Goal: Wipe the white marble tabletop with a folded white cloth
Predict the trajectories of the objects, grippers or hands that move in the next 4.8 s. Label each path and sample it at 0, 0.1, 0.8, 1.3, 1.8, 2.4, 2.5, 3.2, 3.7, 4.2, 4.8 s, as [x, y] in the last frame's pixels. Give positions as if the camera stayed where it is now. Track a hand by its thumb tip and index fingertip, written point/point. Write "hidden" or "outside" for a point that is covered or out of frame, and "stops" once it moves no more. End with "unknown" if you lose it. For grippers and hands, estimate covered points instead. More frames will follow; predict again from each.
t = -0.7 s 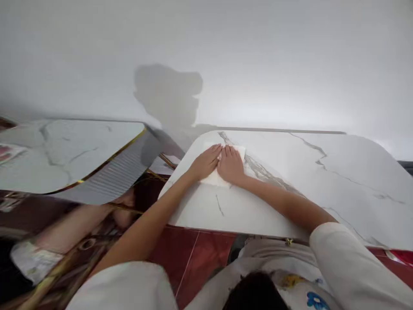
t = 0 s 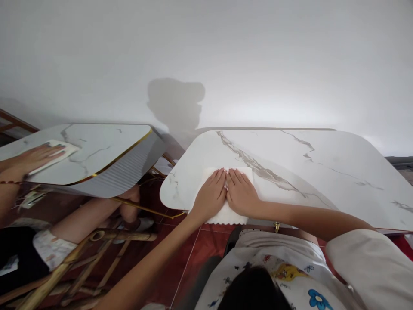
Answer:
folded white cloth: [225, 195] [230, 190] [238, 137] [238, 133] [237, 149] [237, 193] [248, 197] [246, 148] [245, 135] [246, 138] [232, 185]
left hand: [223, 185]/[226, 171] [228, 180]/[231, 167] [237, 130]/[237, 125] [237, 128]/[239, 124] [235, 144]/[238, 136] [234, 186]/[238, 170] [244, 188]/[247, 172] [246, 144]/[247, 136] [244, 129]/[248, 127] [244, 133]/[249, 129] [232, 178]/[234, 164]
right hand: [227, 189]/[226, 172] [232, 183]/[231, 168] [240, 132]/[238, 125] [240, 128]/[240, 124] [237, 145]/[239, 136] [237, 191]/[239, 172] [248, 192]/[248, 173] [249, 145]/[247, 135] [247, 129]/[246, 128] [248, 134]/[247, 127] [234, 180]/[236, 165]

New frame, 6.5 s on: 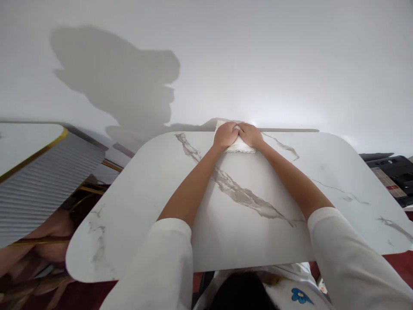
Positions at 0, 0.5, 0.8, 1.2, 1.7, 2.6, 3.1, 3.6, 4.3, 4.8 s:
folded white cloth: [237, 137] [237, 156] [235, 189] [248, 240] [271, 200] [254, 137] [255, 145] [257, 201] [290, 210] [271, 147]
left hand: [235, 130]/[240, 128] [236, 150]/[242, 141] [233, 181]/[237, 166] [245, 227]/[248, 201] [270, 192]/[273, 177] [252, 130]/[256, 131] [254, 139]/[257, 132] [258, 194]/[260, 176] [292, 203]/[288, 180] [271, 141]/[272, 134]
right hand: [240, 128]/[236, 128] [241, 150]/[239, 139] [239, 182]/[236, 166] [254, 231]/[247, 204] [276, 193]/[268, 175] [257, 129]/[253, 128] [258, 140]/[255, 131] [262, 196]/[258, 176] [297, 201]/[286, 181] [276, 141]/[269, 132]

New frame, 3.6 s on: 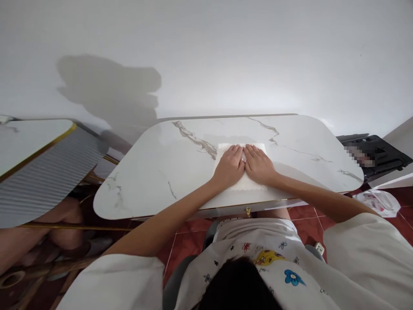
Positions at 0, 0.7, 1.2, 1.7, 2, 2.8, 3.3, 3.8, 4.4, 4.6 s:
folded white cloth: [243, 167] [270, 172] [255, 129] [253, 122] [254, 126] [269, 185] [286, 155] [268, 125] [264, 121] [265, 128]
left hand: [242, 160]/[244, 148] [270, 165]/[267, 149] [255, 123]/[256, 118] [253, 114]/[254, 116] [254, 121]/[256, 118] [272, 179]/[267, 162] [288, 149]/[284, 139] [271, 120]/[270, 118] [266, 116]/[267, 116] [267, 122]/[268, 117]
right hand: [245, 161]/[243, 148] [274, 163]/[266, 150] [259, 123]/[254, 117] [255, 115]/[251, 115] [257, 121]/[254, 116] [274, 177]/[265, 162] [290, 149]/[284, 139] [273, 119]/[268, 116] [270, 114]/[266, 114] [271, 121]/[267, 116]

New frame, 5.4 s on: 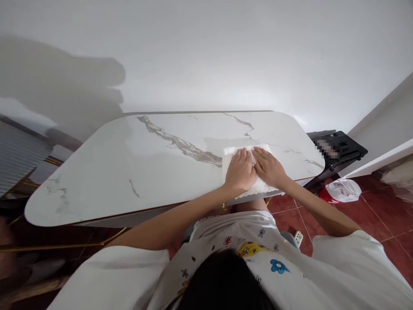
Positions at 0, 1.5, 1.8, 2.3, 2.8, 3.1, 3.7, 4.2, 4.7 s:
folded white cloth: [250, 171] [244, 117] [246, 127] [247, 165] [277, 165] [271, 146] [253, 119] [254, 119] [262, 138]
left hand: [252, 164]/[249, 151] [246, 111]/[246, 113] [248, 121]/[247, 115] [248, 159]/[247, 147] [280, 159]/[277, 147] [272, 142]/[269, 133] [255, 114]/[255, 113] [256, 115]/[254, 110] [264, 134]/[261, 125]
right hand: [256, 163]/[251, 151] [248, 110]/[245, 110] [250, 120]/[247, 115] [251, 158]/[248, 146] [282, 157]/[274, 145] [274, 140]/[268, 131] [258, 113]/[253, 110] [258, 114]/[254, 109] [265, 131]/[262, 124]

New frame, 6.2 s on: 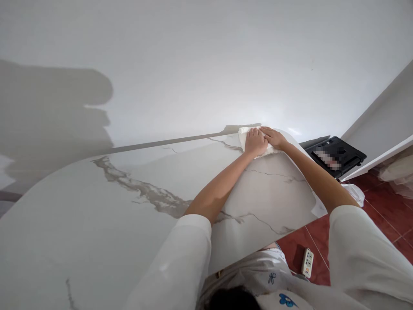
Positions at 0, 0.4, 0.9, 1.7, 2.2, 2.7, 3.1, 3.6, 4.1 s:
folded white cloth: [259, 142] [255, 136] [261, 148] [300, 192] [281, 157] [264, 137] [261, 135] [271, 152] [305, 192]
left hand: [264, 138]/[259, 130] [258, 130]/[256, 127] [265, 145]/[259, 136] [305, 191]/[295, 171] [287, 155]/[279, 143] [269, 133]/[263, 126] [266, 130]/[261, 125] [275, 149]/[269, 139] [312, 191]/[303, 172]
right hand: [264, 135]/[258, 129] [259, 128]/[253, 127] [263, 142]/[259, 135] [302, 184]/[292, 170] [284, 149]/[277, 142] [267, 130]/[262, 125] [265, 127]/[259, 125] [274, 146]/[269, 139] [310, 185]/[301, 170]

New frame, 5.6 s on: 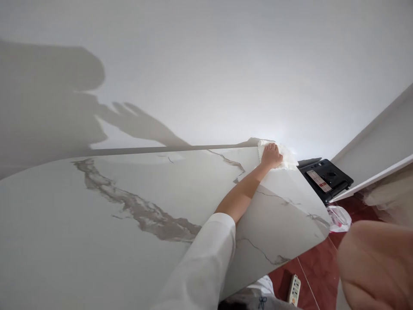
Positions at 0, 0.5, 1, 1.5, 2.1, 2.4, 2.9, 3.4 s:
folded white cloth: [276, 155] [266, 163] [198, 212] outside [26, 215] [60, 179] [58, 179] outside
left hand: [280, 154]/[277, 146] [267, 160]/[268, 153] [196, 209]/[206, 187] outside [3, 208]/[41, 184] [52, 174]/[80, 159] [41, 171]/[67, 156] outside

